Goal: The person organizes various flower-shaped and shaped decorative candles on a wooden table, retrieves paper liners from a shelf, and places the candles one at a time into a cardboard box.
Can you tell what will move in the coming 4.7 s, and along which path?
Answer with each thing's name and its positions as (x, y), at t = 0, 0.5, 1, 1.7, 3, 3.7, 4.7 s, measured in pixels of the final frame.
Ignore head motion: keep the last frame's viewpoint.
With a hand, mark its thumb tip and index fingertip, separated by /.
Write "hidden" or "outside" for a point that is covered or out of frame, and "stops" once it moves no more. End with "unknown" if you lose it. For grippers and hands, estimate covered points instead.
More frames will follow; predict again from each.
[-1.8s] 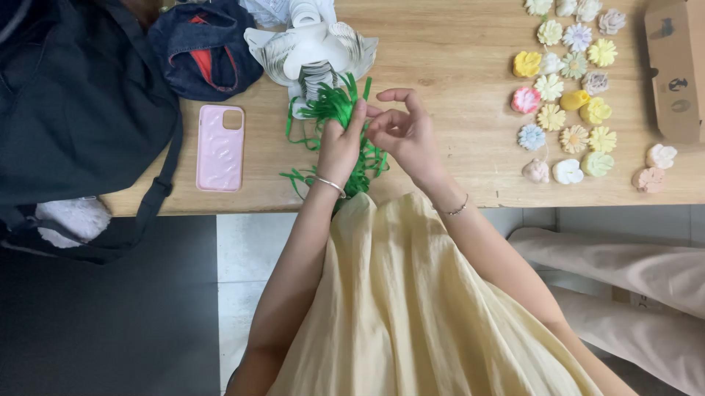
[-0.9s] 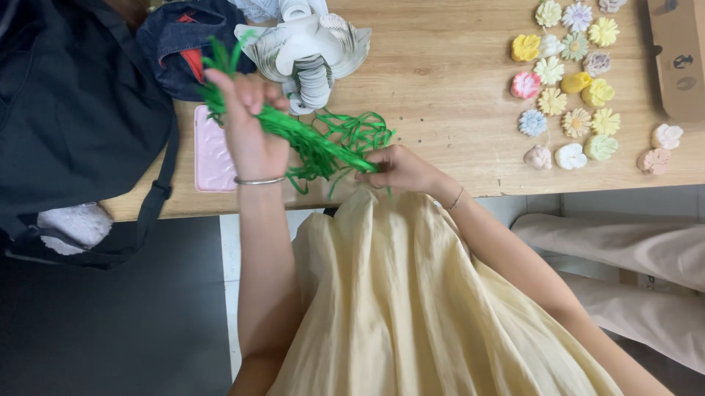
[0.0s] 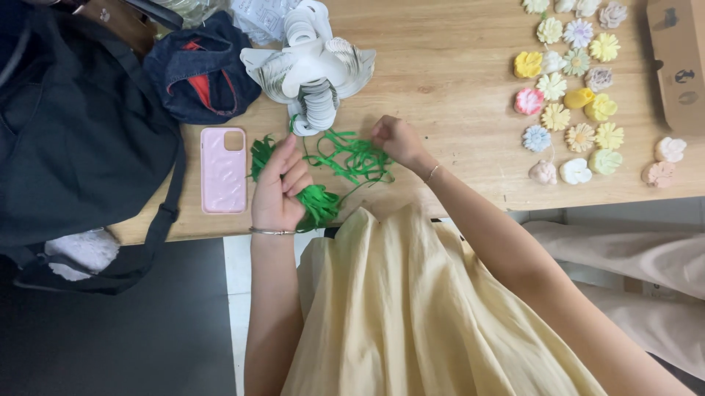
bundle of green ribbons: (292, 185) (295, 181) (345, 166) (246, 149) (316, 154) (331, 133) (214, 162)
left hand: (283, 139)/(280, 155) (291, 142)/(288, 153) (340, 123)/(373, 134) (170, 116)/(208, 132) (347, 117)/(356, 124) (340, 96)/(363, 100) (182, 125)/(217, 138)
right hand: (373, 142)/(375, 138) (358, 145)/(357, 140) (378, 138)/(378, 136) (394, 164)/(391, 173) (378, 120)/(378, 128) (366, 149)/(367, 148) (373, 162)/(368, 160)

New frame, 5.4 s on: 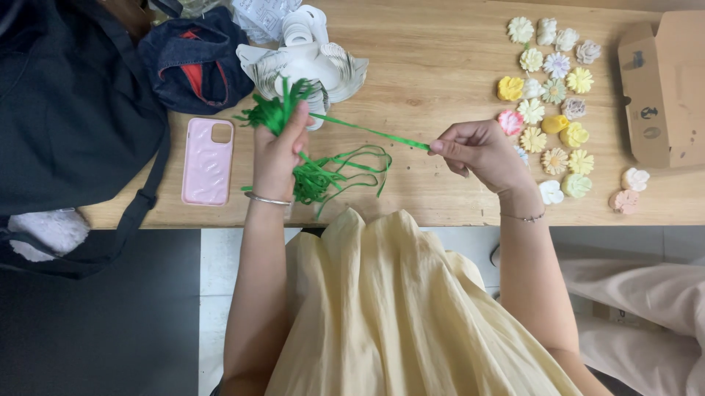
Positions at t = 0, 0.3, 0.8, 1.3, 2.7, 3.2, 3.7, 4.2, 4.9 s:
bundle of green ribbons: (286, 143) (282, 147) (337, 127) (338, 162) (336, 149) (242, 162) (181, 186) (263, 160) (300, 147)
left hand: (303, 105)/(308, 126) (296, 110)/(301, 121) (354, 115)/(369, 107) (338, 138)/(350, 163) (364, 137)/(379, 143) (156, 106)/(158, 118) (68, 156)/(87, 157) (274, 128)/(299, 139) (301, 106)/(323, 115)
right hand: (435, 146)/(436, 154) (456, 134)/(451, 152) (403, 133)/(404, 153) (357, 121)/(351, 123) (376, 114)/(344, 117) (335, 195)/(338, 202) (336, 208)/(324, 194) (354, 134)/(355, 132) (334, 157)/(330, 135)

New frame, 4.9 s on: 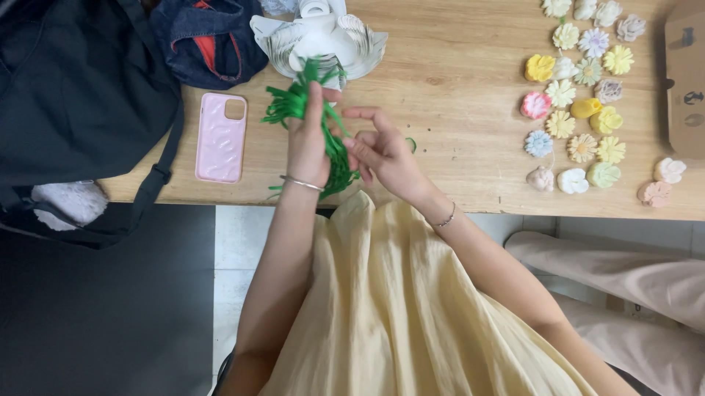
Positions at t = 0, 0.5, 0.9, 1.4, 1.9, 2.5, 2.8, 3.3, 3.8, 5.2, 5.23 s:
bundle of green ribbons: (314, 130) (238, 139) (281, 132) (298, 130) (145, 151) (292, 129) (370, 133) (405, 148) (381, 189) (471, 115) (468, 114)
single green ribbon: (291, 132) (291, 132) (291, 132) (291, 132) (300, 139) (325, 181) hidden hidden hidden hidden hidden
left hand: (316, 86)/(339, 97) (210, 101)/(238, 111) (305, 110)/(321, 116) (328, 112)/(346, 116) (78, 115)/(123, 118) (323, 108)/(344, 119) (403, 125)/(412, 140) (443, 156)/(434, 179) (428, 209)/(404, 221) (424, 131)/(410, 142) (419, 119)/(410, 134)
right hand: (349, 141)/(345, 118) (375, 149)/(375, 137) (371, 113)/(371, 115) (333, 147)/(336, 142) (340, 173)/(346, 164) (356, 195)/(352, 189) (424, 143)/(425, 137) (464, 137)/(469, 131) (419, 207)/(393, 148) (555, 132)/(549, 155) (537, 145)/(532, 169)

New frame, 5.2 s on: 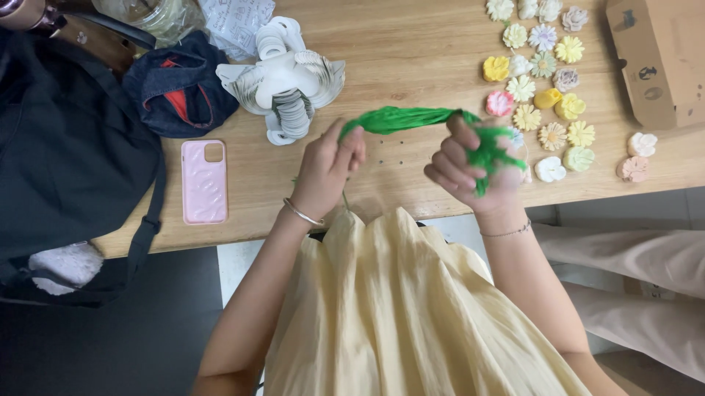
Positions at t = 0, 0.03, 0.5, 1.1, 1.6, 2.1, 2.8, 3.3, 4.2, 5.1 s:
bundle of green ribbons: (405, 117) (402, 116) (390, 117) (379, 163) (379, 105) (335, 147) (225, 164) (216, 174) (223, 142) (236, 146)
left hand: (367, 138)/(358, 150) (358, 128)/(356, 143) (377, 111)/(377, 108) (376, 161)/(359, 167) (338, 101)/(326, 119) (291, 160)/(284, 180) (224, 203)/(242, 211) (199, 214)/(190, 217) (220, 203)/(208, 211) (266, 174)/(248, 155)
right hand: (482, 121)/(480, 143) (469, 135)/(468, 158) (424, 184)/(429, 111) (395, 170)/(392, 174) (421, 104)/(425, 122) (372, 124)/(383, 141) (210, 141)/(215, 138) (218, 146)/(219, 131) (214, 83)/(182, 68) (446, 146)/(449, 130)

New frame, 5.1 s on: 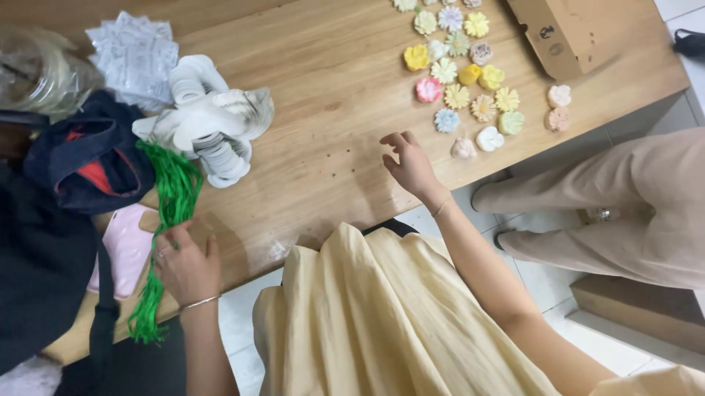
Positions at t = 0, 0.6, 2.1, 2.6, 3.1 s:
brown cardboard box: (573, 31) (573, 31) (570, 12) outside outside
left hand: (211, 238)/(186, 225) (287, 207)/(280, 207) unknown
right hand: (384, 157)/(382, 141) (454, 177)/(454, 164) (570, 54)/(560, 64) (583, 50)/(582, 54) (580, 46)/(581, 48)

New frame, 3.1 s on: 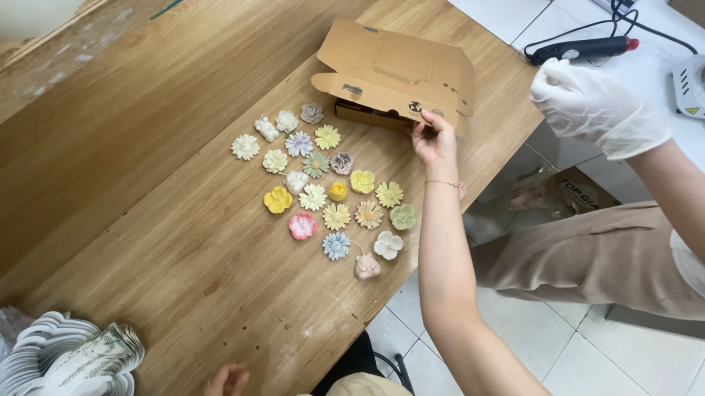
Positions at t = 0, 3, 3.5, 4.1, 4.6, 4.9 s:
right hand: (428, 109)/(431, 108) outside unknown

